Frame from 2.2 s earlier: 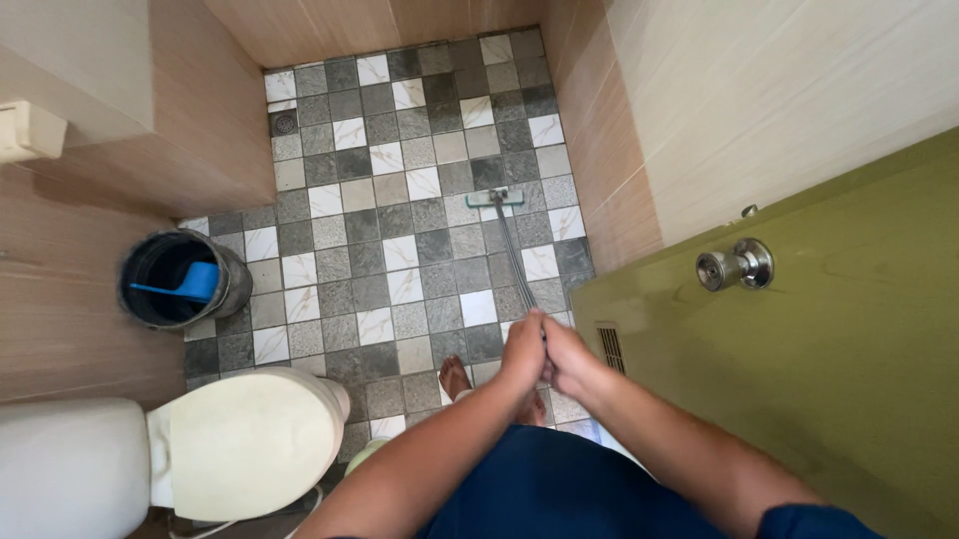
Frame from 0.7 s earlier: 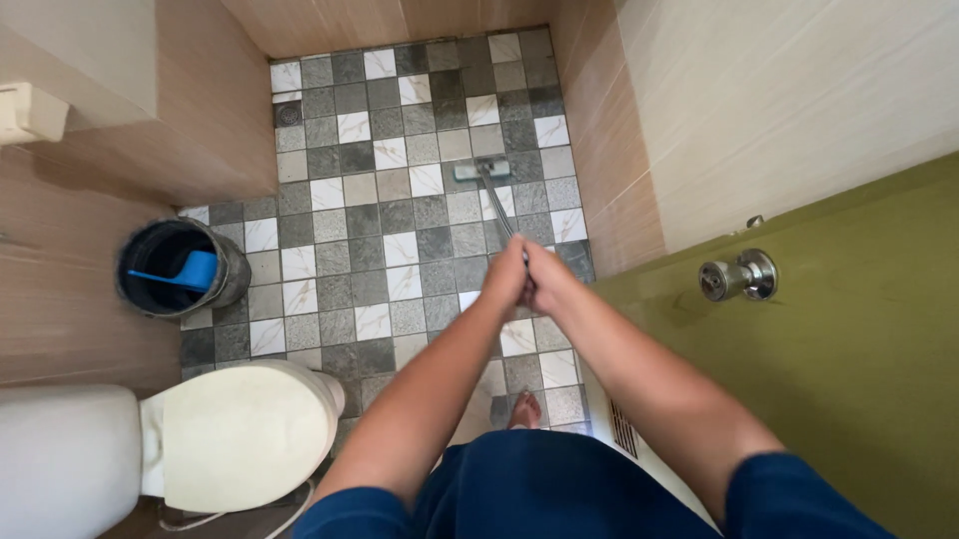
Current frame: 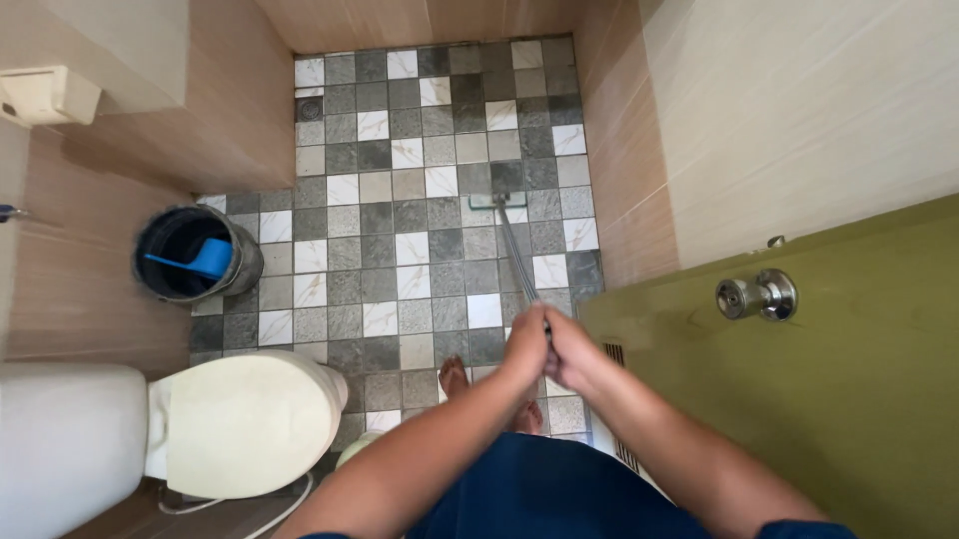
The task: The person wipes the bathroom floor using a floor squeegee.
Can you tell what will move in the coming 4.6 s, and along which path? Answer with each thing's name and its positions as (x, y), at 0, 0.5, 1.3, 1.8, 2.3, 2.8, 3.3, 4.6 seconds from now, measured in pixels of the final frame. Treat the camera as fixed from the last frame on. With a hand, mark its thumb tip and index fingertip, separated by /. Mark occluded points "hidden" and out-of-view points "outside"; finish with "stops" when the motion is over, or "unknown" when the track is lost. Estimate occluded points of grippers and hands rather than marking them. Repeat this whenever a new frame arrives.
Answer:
long-handled floor squeegee: (509, 240) (506, 222) (513, 219) (517, 226) (520, 166) (522, 225) (528, 188) (517, 208)
left hand: (535, 303)/(552, 323) (527, 292)/(544, 309) (544, 302)/(559, 313) (544, 306)/(561, 321) (535, 203)/(551, 231) (546, 295)/(562, 307) (553, 230)/(571, 251) (540, 265)/(556, 285)
right hand: (546, 305)/(534, 320) (539, 296)/(526, 307) (554, 304)/(542, 318) (553, 312)/(540, 326) (539, 209)/(528, 224) (556, 298)/(545, 317) (559, 233)/(553, 253) (548, 269)/(537, 285)

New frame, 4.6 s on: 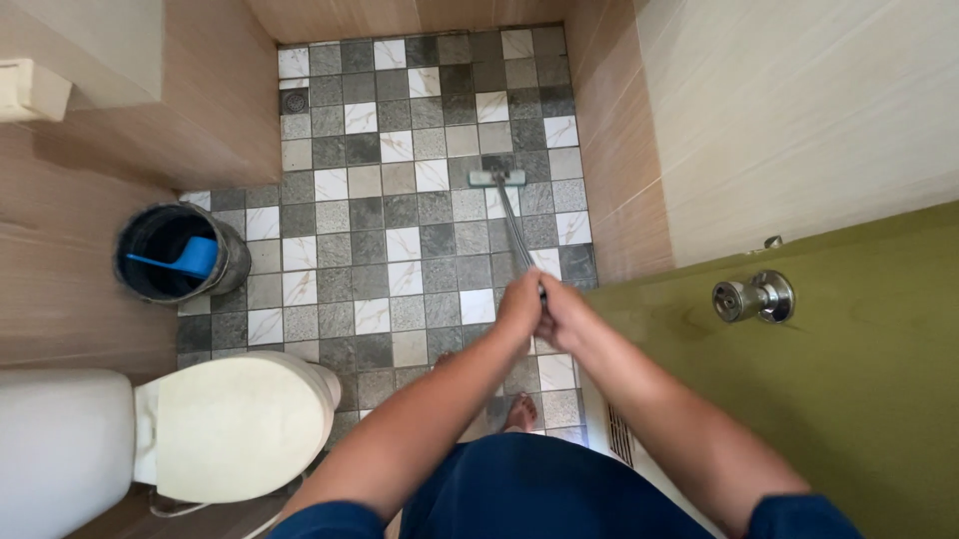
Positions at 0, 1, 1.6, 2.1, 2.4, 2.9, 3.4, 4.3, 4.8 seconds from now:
long-handled floor squeegee: (508, 211) (500, 254) (501, 167) (505, 245) (504, 230) (499, 175) (504, 260) (490, 198) (498, 245)
left hand: (532, 270)/(548, 290) (520, 344)/(529, 381) (513, 211)/(531, 233) (530, 331)/(548, 349) (524, 305)/(541, 315) (511, 218)/(529, 237) (523, 350)/(541, 367) (508, 263)/(524, 277) (515, 334)/(536, 351)
right hand: (540, 273)/(530, 289) (529, 348)/(529, 376) (517, 212)/(511, 231) (540, 329)/(527, 346) (536, 308)/(522, 317) (513, 218)/(506, 236) (532, 348)/(520, 362) (517, 263)/(503, 273) (525, 336)/(505, 346)

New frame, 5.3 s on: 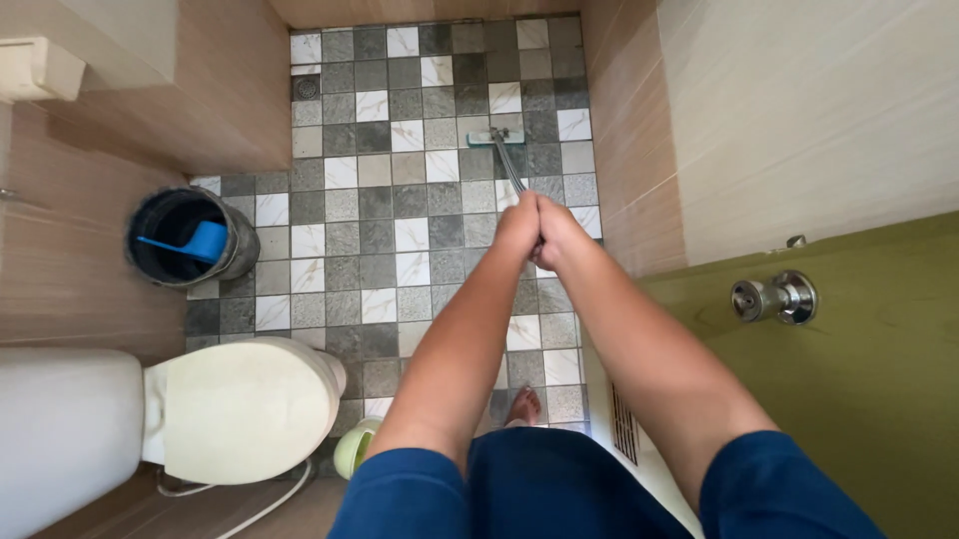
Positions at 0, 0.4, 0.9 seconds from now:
long-handled floor squeegee: (505, 156) (515, 225) (516, 187)
left hand: (528, 191)/(538, 220) (537, 308)/(551, 321) (523, 255)/(533, 276)
right hand: (532, 191)/(519, 206) (545, 310)/(525, 320) (529, 258)/(513, 264)

